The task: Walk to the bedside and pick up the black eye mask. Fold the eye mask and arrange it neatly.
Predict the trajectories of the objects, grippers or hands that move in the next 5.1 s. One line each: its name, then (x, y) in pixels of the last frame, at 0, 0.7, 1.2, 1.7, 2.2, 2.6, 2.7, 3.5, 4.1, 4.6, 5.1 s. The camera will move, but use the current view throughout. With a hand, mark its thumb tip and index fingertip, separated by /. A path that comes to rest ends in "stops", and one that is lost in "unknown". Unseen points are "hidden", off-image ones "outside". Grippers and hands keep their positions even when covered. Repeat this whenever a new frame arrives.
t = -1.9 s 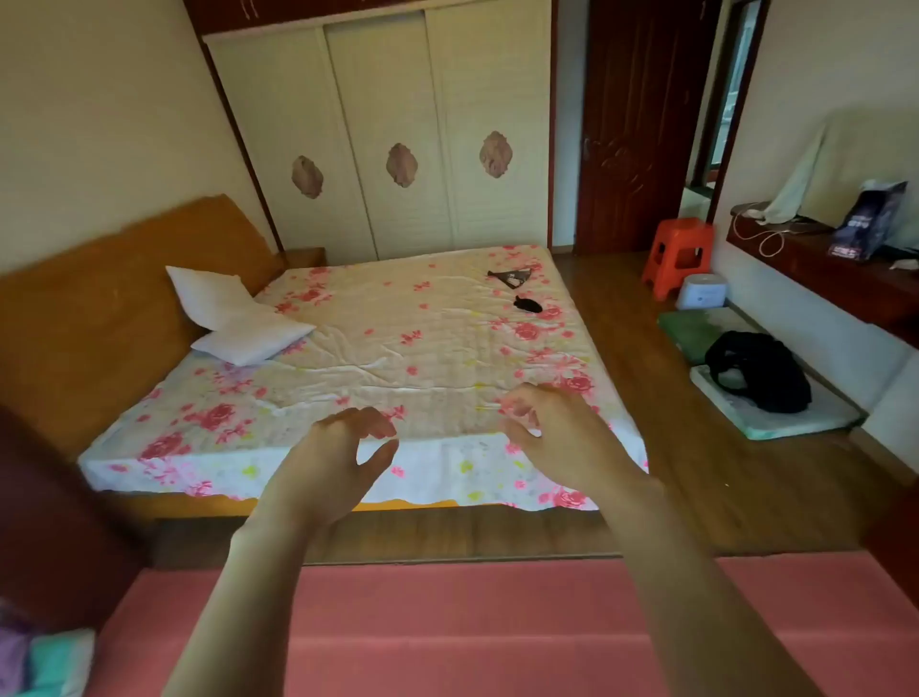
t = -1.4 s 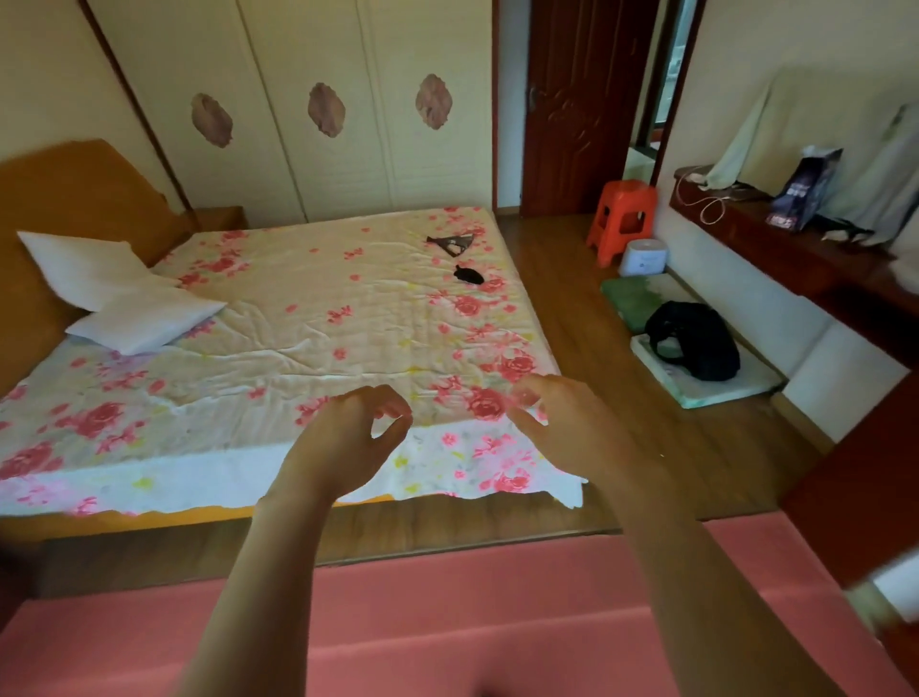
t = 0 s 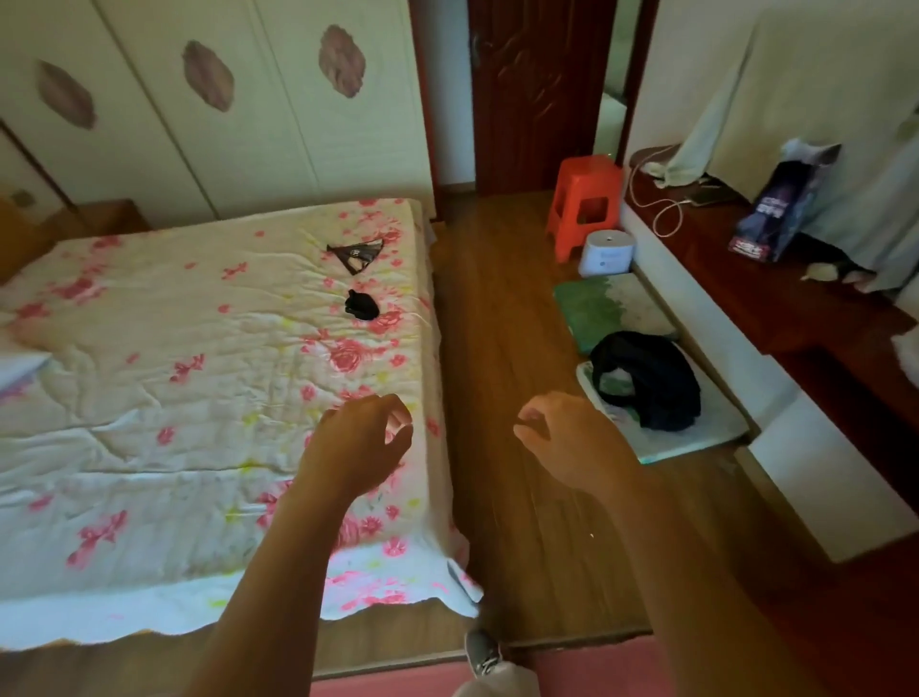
black and green eye mask: (362, 305) (362, 305) (362, 305) (362, 305) (362, 305) (362, 305) (362, 305) (362, 305) (359, 303) (352, 288) (303, 191)
left hand: (410, 425)/(410, 421) (449, 276)/(447, 279) (447, 195)/(442, 202) (398, 172)/(397, 178) (359, 178)/(355, 185) (356, 183)/(352, 191) (354, 192)/(351, 200) (331, 247)/(326, 254) (363, 306)/(354, 319) (350, 289)/(352, 295) (308, 198)/(298, 204)
right hand: (512, 424)/(516, 414) (503, 250)/(505, 252) (487, 170)/(485, 172) (421, 154)/(417, 156) (378, 159)/(375, 165) (359, 172)/(358, 178) (353, 177)/(351, 184) (319, 232)/(319, 238) (346, 294)/(337, 297) (340, 279)/(347, 279) (296, 168)/(295, 187)

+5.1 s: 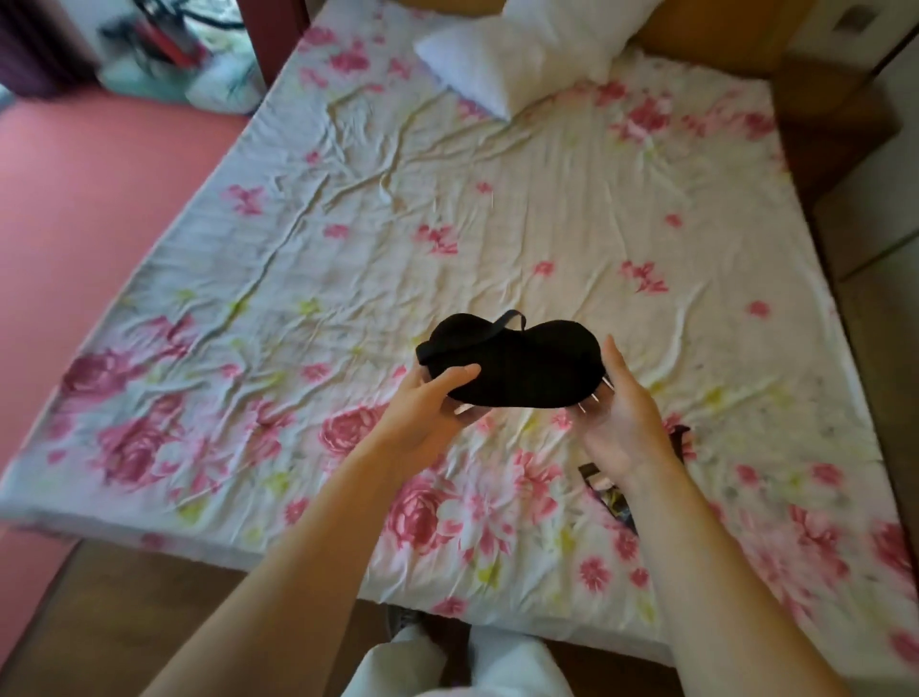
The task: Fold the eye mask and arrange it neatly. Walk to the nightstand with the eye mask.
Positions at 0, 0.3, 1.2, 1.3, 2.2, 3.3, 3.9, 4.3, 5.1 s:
black and green eye mask: (511, 362) (495, 372) (448, 360) (437, 361) (374, 344) (514, 356) outside outside outside
left hand: (476, 373)/(475, 350) (445, 338)/(455, 337) (397, 325)/(442, 328) (392, 323)/(444, 325) (343, 285)/(426, 298) (506, 364)/(502, 329) (908, 563)/(902, 540) outside outside
right hand: (602, 345)/(573, 346) (576, 354)/(541, 340) (472, 336)/(499, 294) (465, 330)/(479, 288) (371, 355)/(374, 292) (557, 362)/(562, 344) outside outside outside

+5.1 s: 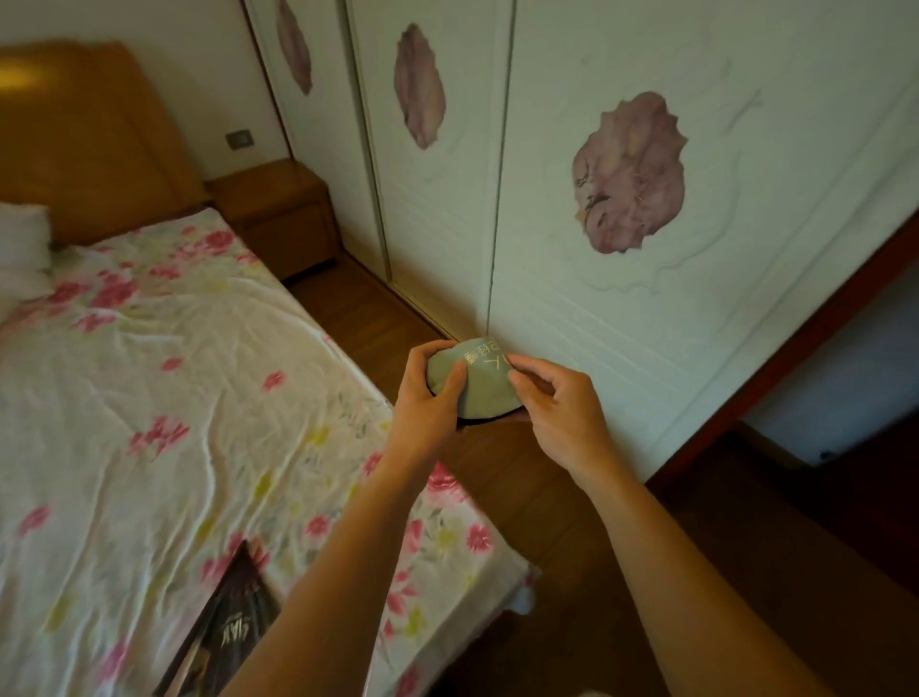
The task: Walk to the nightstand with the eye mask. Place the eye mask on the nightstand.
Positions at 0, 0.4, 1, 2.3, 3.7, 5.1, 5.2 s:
black and green eye mask: (475, 381) (583, 314) (567, 260) (347, 158) (240, 91) (202, 68) (201, 70)
left hand: (463, 358)/(457, 346) (577, 296)/(565, 286) (557, 247)/(540, 250) (335, 148)/(331, 155) (230, 81)/(228, 90) (196, 62)/(193, 67) (195, 64)/(192, 69)
right hand: (514, 373)/(509, 352) (611, 307)/(599, 294) (594, 249)/(580, 239) (360, 148)/(351, 146) (251, 85)/(247, 85) (208, 64)/(207, 63) (209, 68)/(207, 66)

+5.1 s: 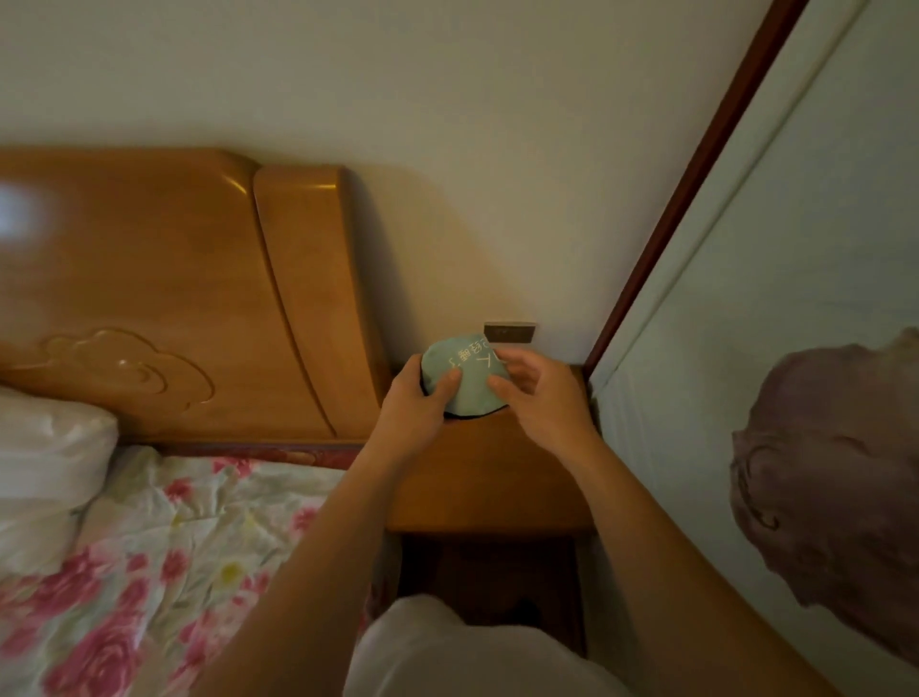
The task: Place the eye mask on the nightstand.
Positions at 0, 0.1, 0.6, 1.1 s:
black and green eye mask: (467, 375) (465, 363) (468, 353) (499, 395)
left hand: (456, 366)/(447, 354) (456, 350)/(448, 339) (464, 343)/(457, 338) (492, 389)/(483, 384)
right hand: (489, 376)/(493, 348) (489, 368)/(494, 341) (483, 356)/(489, 340) (512, 394)/(515, 386)

